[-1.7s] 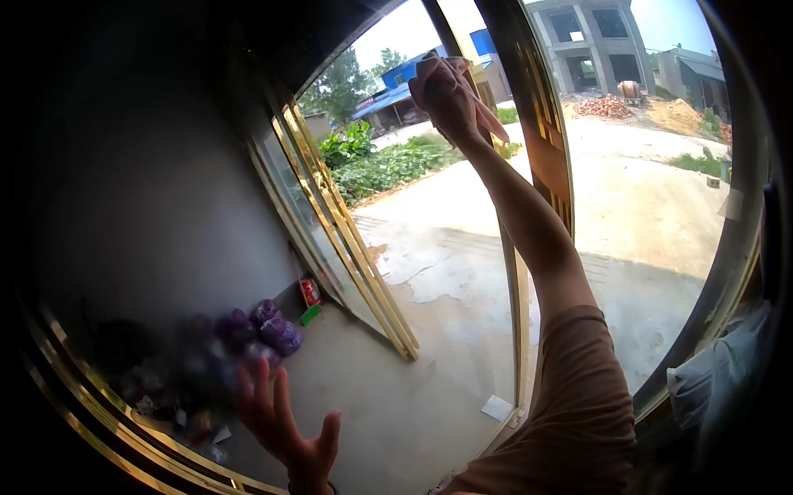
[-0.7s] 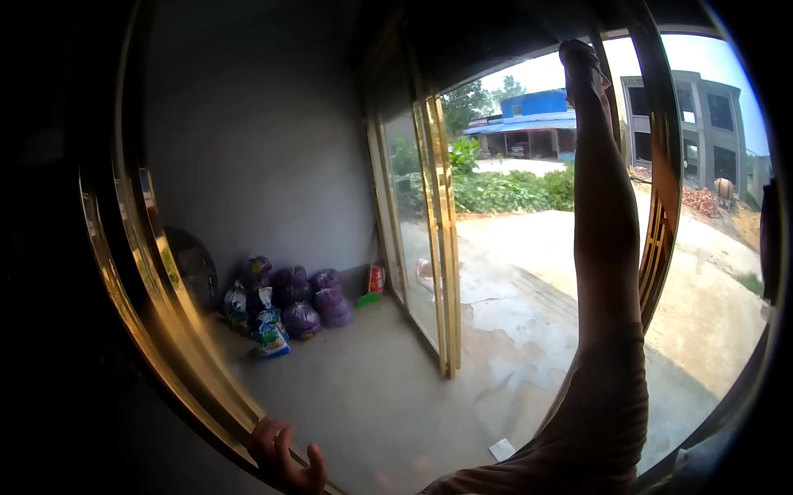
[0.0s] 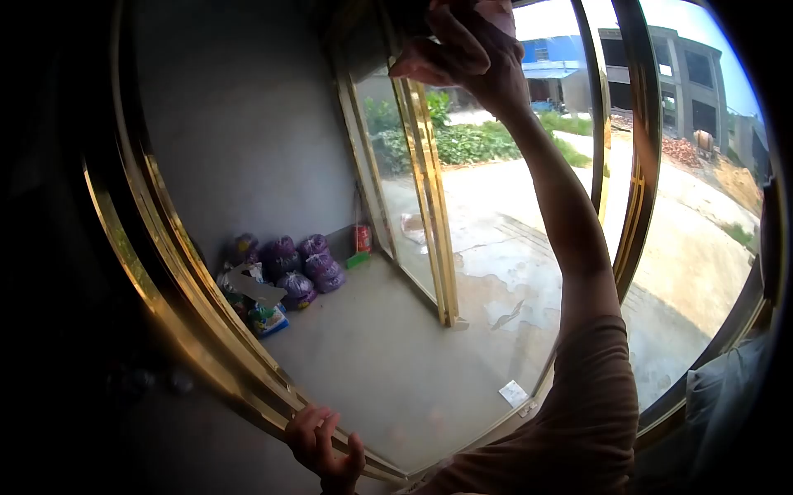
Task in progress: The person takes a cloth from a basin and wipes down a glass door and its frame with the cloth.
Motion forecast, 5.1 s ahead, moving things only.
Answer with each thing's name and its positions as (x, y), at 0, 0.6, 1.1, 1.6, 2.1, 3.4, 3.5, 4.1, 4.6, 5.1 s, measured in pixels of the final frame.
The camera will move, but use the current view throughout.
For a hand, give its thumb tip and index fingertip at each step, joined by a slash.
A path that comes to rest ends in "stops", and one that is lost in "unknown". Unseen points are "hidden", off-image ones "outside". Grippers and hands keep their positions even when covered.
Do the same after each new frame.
pink cloth: (452, 43) (266, 354) (324, 397) (361, 419) (341, 229) (451, 248) (466, 165) (489, 309) (524, 272) (555, 197)
left hand: (356, 430)/(337, 420) (252, 399)/(190, 385) (174, 175)/(143, 129) (399, 418)/(362, 407) (360, 256)/(313, 240) (474, 278)/(467, 249) (482, 196)/(478, 166) (507, 326)/(503, 305) (533, 291)/(534, 276) (568, 217)/(568, 206)
right hand: (438, 60)/(450, 25) (284, 360)/(256, 353) (128, 158)/(108, 116) (369, 428)/(342, 424) (336, 301)/(314, 277) (444, 296)/(432, 268) (446, 222)/(440, 194) (481, 339)/(474, 316) (506, 298)/(511, 275) (541, 223)/(549, 197)

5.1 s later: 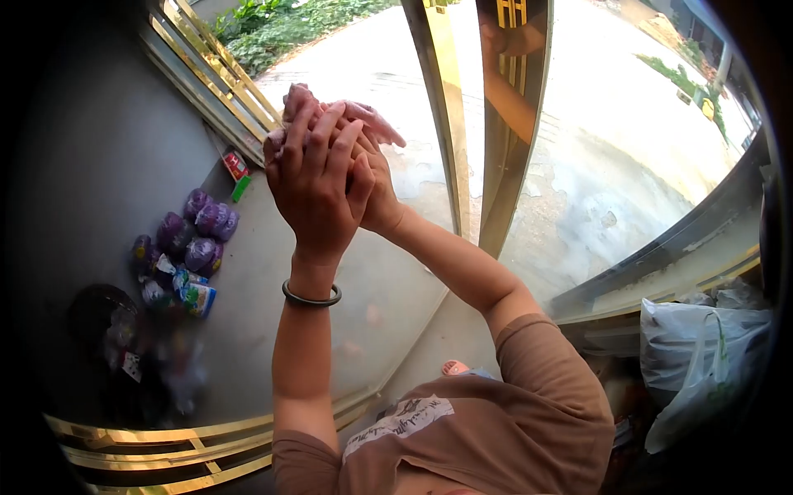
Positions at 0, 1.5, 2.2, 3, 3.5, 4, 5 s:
pink cloth: (325, 121) (433, 255) (644, 86) (584, 85) hidden hidden hidden
left hand: (360, 153)/(357, 125) (442, 287)/(445, 270) (664, 268)/(678, 164) (628, 182)/(589, 104) unknown
right hand: (316, 176)/(311, 127) (428, 270)/(433, 253) (605, 124)/(640, 87) (573, 103)/(568, 62) unknown

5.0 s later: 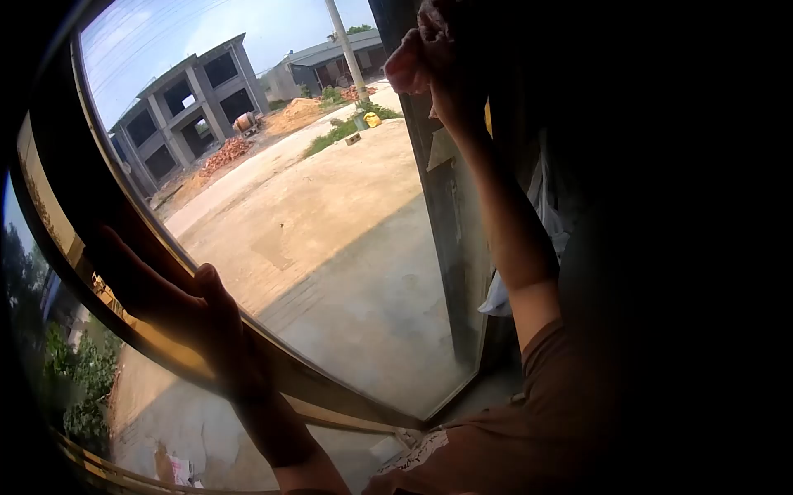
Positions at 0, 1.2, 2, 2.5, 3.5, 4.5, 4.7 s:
pink cloth: (419, 56) (408, 290) (428, 210) (461, 334) (509, 122) (443, 229) (456, 321)
left hand: (187, 260)/(108, 225) (198, 249)/(141, 223) (188, 250)/(135, 234) (127, 279)/(96, 268) (196, 236)/(144, 223) (190, 248)/(143, 238) (193, 248)/(146, 234)
right hand: (446, 70)/(451, 61) (407, 302)/(408, 282) (425, 232)/(430, 200) (468, 307)/(465, 306) (505, 106)/(506, 97) (422, 237)/(437, 205) (452, 312)/(461, 304)

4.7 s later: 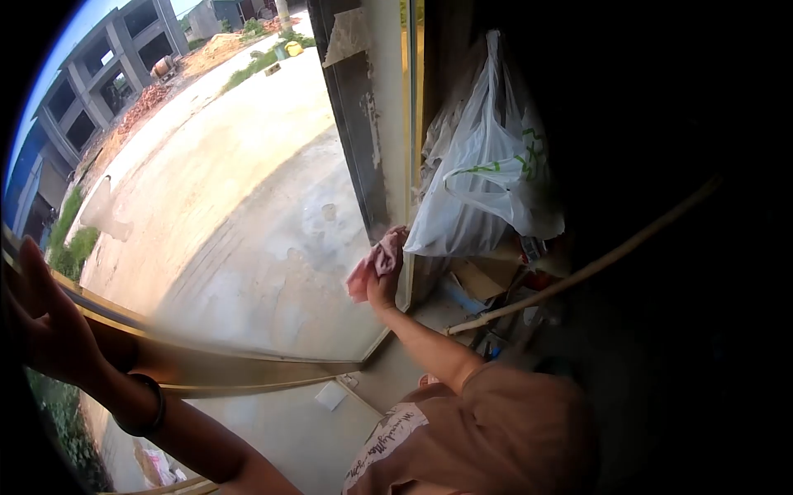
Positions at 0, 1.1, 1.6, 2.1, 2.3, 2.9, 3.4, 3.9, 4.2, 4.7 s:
pink cloth: (378, 262) (327, 319) (364, 263) (301, 264) (288, 289) (188, 329) (318, 360) (261, 366) (119, 458) (227, 409)
right hand: (372, 252)/(383, 240) (349, 322)/(327, 316) (355, 271)/(355, 252) (297, 279)/(301, 256) (276, 327)/(271, 322) (204, 367)/(189, 372) (311, 383)/(297, 385) (266, 384)/(254, 390) (116, 457)/(89, 447) (225, 417)/(211, 405)

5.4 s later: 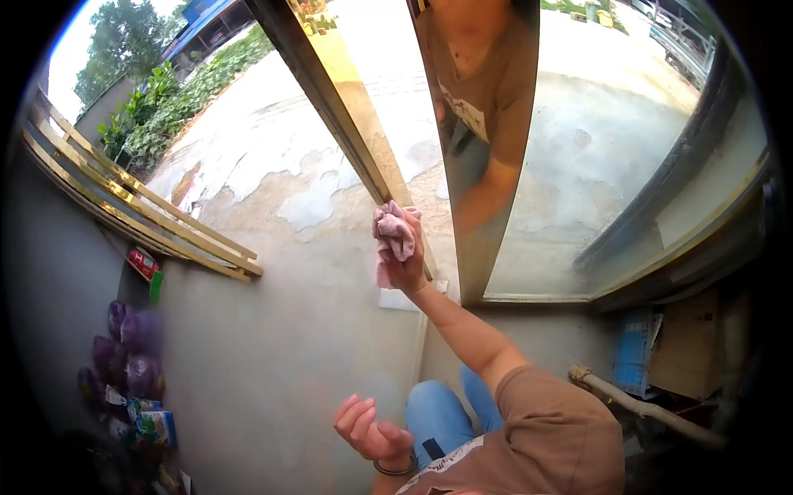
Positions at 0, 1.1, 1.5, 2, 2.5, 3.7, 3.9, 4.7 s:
pink cloth: (394, 235) (407, 268) (310, 261) (293, 421) (363, 367) (367, 214) (355, 306) (374, 216)
left hand: (378, 421)/(370, 410) (387, 426)/(379, 414) (406, 446)/(407, 436) (399, 446)/(388, 429) (403, 428)/(346, 398) (430, 414)/(360, 371) (453, 345)/(389, 308) (455, 310)/(391, 280)
right hand: (385, 241)/(389, 215) (391, 275)/(402, 257) (297, 312)/(289, 276) (306, 439)/(277, 415) (378, 355)/(361, 317) (353, 225)/(357, 189) (344, 301)/(341, 276) (373, 237)/(368, 204)

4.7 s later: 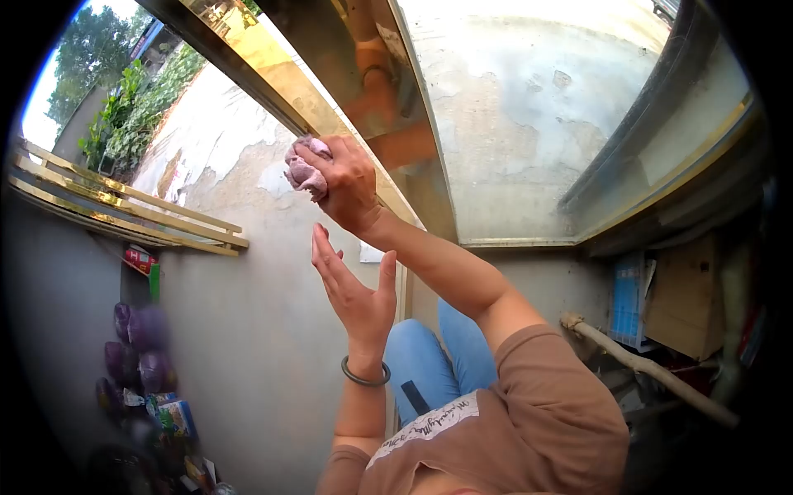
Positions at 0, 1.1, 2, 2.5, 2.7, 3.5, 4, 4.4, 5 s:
pink cloth: (307, 168) (335, 336) (321, 268) (323, 299) (326, 300) (313, 410) (368, 258) (374, 223) (384, 364)
left hand: (392, 255)/(322, 228) (381, 392)/(384, 388) (388, 387)/(393, 385) (336, 369)/(346, 361) (324, 369)/(335, 361) (384, 421)/(387, 417) (370, 405)/(374, 401) (373, 400)/(377, 393) (370, 396)/(376, 391)
right hand: (311, 189)/(298, 158) (326, 348)/(323, 329) (316, 291)/(313, 275) (306, 327)/(321, 290) (308, 327)/(320, 291) (311, 429)/(302, 431) (355, 272)/(358, 249) (367, 238)/(375, 214) (383, 334)/(379, 344)

